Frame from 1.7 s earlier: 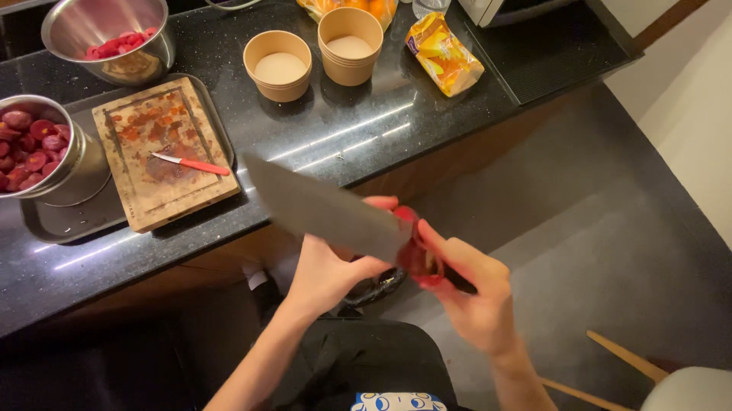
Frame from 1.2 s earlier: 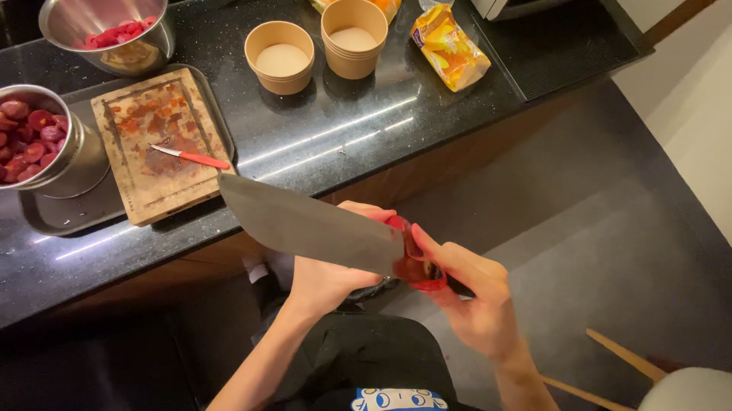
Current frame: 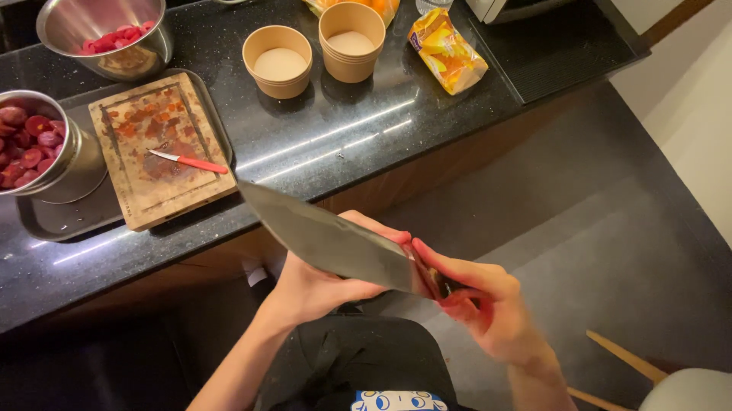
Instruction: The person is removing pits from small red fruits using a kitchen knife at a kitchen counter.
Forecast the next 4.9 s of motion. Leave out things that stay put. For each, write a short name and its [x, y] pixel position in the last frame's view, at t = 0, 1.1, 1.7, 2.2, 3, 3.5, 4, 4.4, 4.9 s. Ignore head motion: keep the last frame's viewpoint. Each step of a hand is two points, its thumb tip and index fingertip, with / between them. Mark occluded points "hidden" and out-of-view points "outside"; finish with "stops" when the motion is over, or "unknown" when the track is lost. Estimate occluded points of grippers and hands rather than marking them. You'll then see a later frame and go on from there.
large black-handled kitchen knife: [361, 253] [341, 275] [347, 270] [354, 255] [352, 271] [353, 248] [353, 257] [356, 257] [350, 261]
red plum half, peeled bright red: [408, 248] [393, 255] [400, 247] stops
curled strip of red plum peel: [448, 292] [430, 302] [431, 305] [435, 299] [443, 302] [448, 299] [452, 300] stops
left hand: [388, 285]/[394, 234] [377, 254]/[390, 241] [377, 249]/[400, 225] [393, 273]/[396, 232] [385, 256]/[406, 224] [402, 277]/[407, 224] [396, 269]/[403, 226] [403, 276]/[405, 225] [407, 272]/[403, 219]
right hand: [440, 302]/[428, 252] [430, 323]/[417, 257] [429, 310]/[419, 252] [425, 304]/[422, 243] [423, 307]/[430, 247] [424, 295]/[428, 243] [425, 305]/[431, 247] stops

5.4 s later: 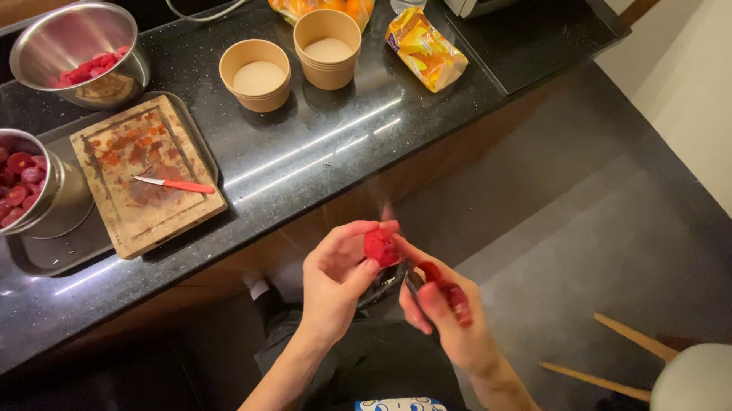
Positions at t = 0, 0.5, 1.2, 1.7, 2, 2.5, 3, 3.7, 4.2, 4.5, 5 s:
large black-handled kitchen knife: [403, 260] [405, 255] [437, 237] [287, 127] [277, 134] [205, 140] [178, 132] stops
small red-handled paring knife: [175, 184] [175, 184] [175, 184] [175, 184] [175, 184] [175, 184] [173, 178] [172, 157] [163, 165] [160, 166] [169, 165]
red plum half, peeled bright red: [381, 247] [326, 244] [142, 176] hidden hidden hidden hidden hidden hidden hidden hidden
dark red plum half with skin: hidden hidden hidden hidden hidden outside outside [189, 181] [193, 181] [199, 182] [203, 182]
left hand: [378, 264]/[378, 229] [309, 245]/[327, 221] [154, 174]/[142, 165] [167, 89]/[144, 80] [76, 83]/[66, 73] outside outside [196, 185]/[182, 176] [203, 190]/[187, 174] [208, 189]/[194, 175] [211, 189]/[197, 176]
right hand: [420, 294]/[399, 251] [412, 248]/[401, 256] [452, 267]/[458, 243] [288, 170]/[301, 146] [276, 168]/[291, 137] [227, 156]/[217, 125] [211, 202]/[223, 189] [224, 172]/[229, 169] [210, 179]/[221, 175] [211, 179]/[219, 174] [222, 180]/[227, 182]

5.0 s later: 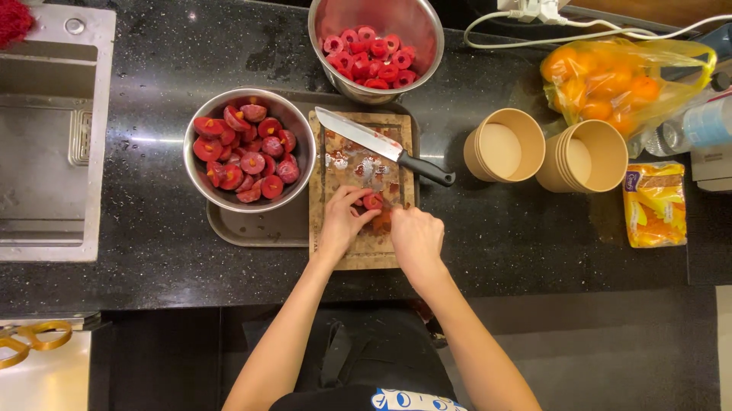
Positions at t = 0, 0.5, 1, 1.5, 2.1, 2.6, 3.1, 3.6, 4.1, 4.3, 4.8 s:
left hand: [377, 213]/[370, 191] [378, 213]/[367, 192] [376, 215]/[366, 195] [379, 214]/[365, 191] [381, 215]/[379, 194] [387, 213]/[375, 194] [382, 214]/[385, 193] stops

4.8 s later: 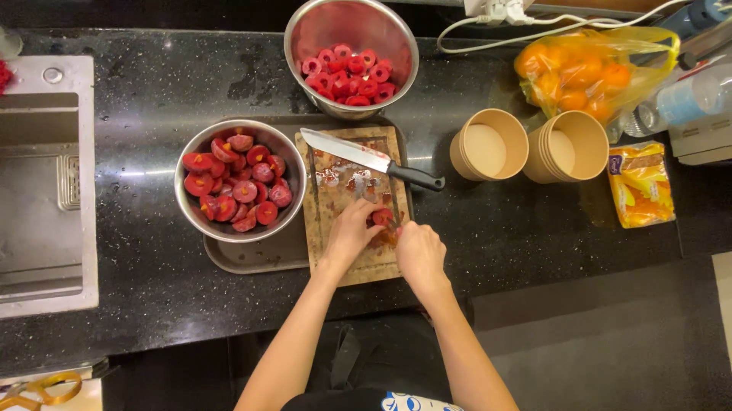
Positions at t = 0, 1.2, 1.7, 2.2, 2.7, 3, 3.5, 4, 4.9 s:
small red-handled paring knife: [398, 228] [397, 224] [401, 227] [410, 229] [404, 231] [402, 231] [398, 231] [392, 227] [370, 226]
dark red plum half with skin: [382, 216] [383, 210] [383, 212] [381, 210] [381, 211] [382, 211] [382, 213] [382, 214] [403, 246]
left hand: [381, 228]/[380, 206] [387, 222]/[376, 208] [388, 224]/[377, 208] [383, 222]/[374, 206] [381, 224]/[376, 204] [382, 224]/[377, 203] [381, 225]/[377, 204] [380, 226]/[379, 205] [397, 263]/[403, 235]
right hand: [400, 228]/[407, 236] [402, 229]/[405, 233] [402, 227]/[410, 232] [414, 232]/[417, 235] [406, 234]/[410, 232] [404, 232]/[409, 234] [402, 234]/[406, 231] [403, 234]/[404, 234] [422, 238]/[397, 241]

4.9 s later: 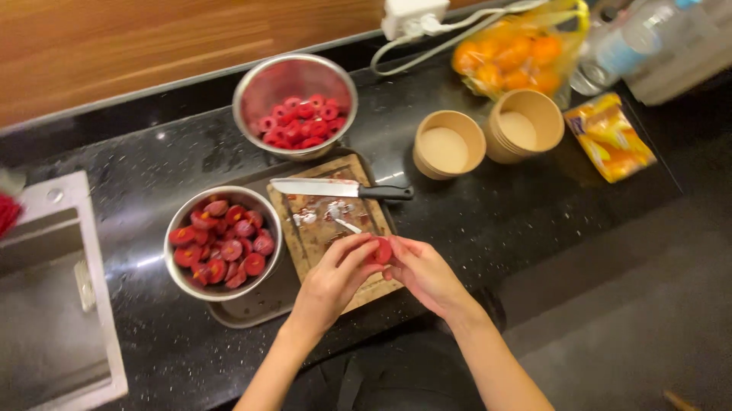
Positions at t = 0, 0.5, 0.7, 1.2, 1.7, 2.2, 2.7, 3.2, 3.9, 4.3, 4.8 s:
small red-handled paring knife: [359, 232] [359, 232] [359, 232] [359, 232] [359, 232] [359, 232] [359, 232] [359, 232] [359, 232] [370, 238] [380, 246]
dark red plum half with skin: [380, 251] [452, 278] [489, 283] [617, 331] [664, 346] [684, 348] [691, 350] [675, 358] [416, 336] [344, 263] [342, 252]
left hand: [375, 267]/[371, 241] [424, 285]/[448, 272] [464, 286]/[489, 277] [590, 354]/[621, 339] [642, 371]/[665, 362] [662, 374]/[685, 369] [673, 376]/[696, 369] [664, 381]/[680, 373] [430, 362]/[412, 321] [356, 275]/[339, 255] [352, 264]/[336, 243]
right hand: [398, 239]/[377, 248] [466, 276]/[439, 261] [507, 280]/[478, 269] [632, 327]/[586, 307] [681, 354]/[639, 324] [691, 360]/[668, 331] [695, 364]/[680, 333] [691, 363]/[666, 332] [434, 331]/[429, 310] [374, 244]/[375, 236] [382, 249]/[385, 241]

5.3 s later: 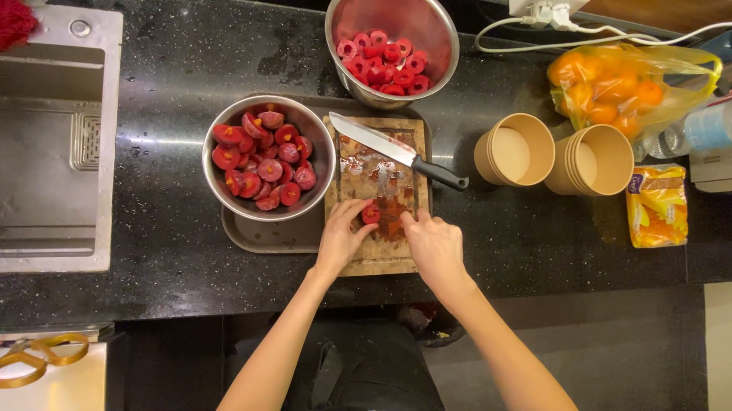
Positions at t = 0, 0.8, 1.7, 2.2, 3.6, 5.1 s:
small red-handled paring knife: [405, 217] [399, 214] [391, 224] [389, 228] [390, 230] [410, 233]
dark red plum half with skin: [371, 213] [371, 214] [371, 216] [373, 217] [373, 215] [385, 211]
left hand: [376, 227]/[371, 199] [376, 227]/[370, 200] [376, 229]/[368, 203] [378, 230]/[367, 207] [381, 226]/[367, 208] [375, 225]/[365, 214]
right hand: [417, 230]/[412, 222] [411, 227]/[408, 220] [402, 232]/[402, 232] [398, 233]/[396, 233] [397, 231]/[400, 234] [417, 236]/[421, 235]

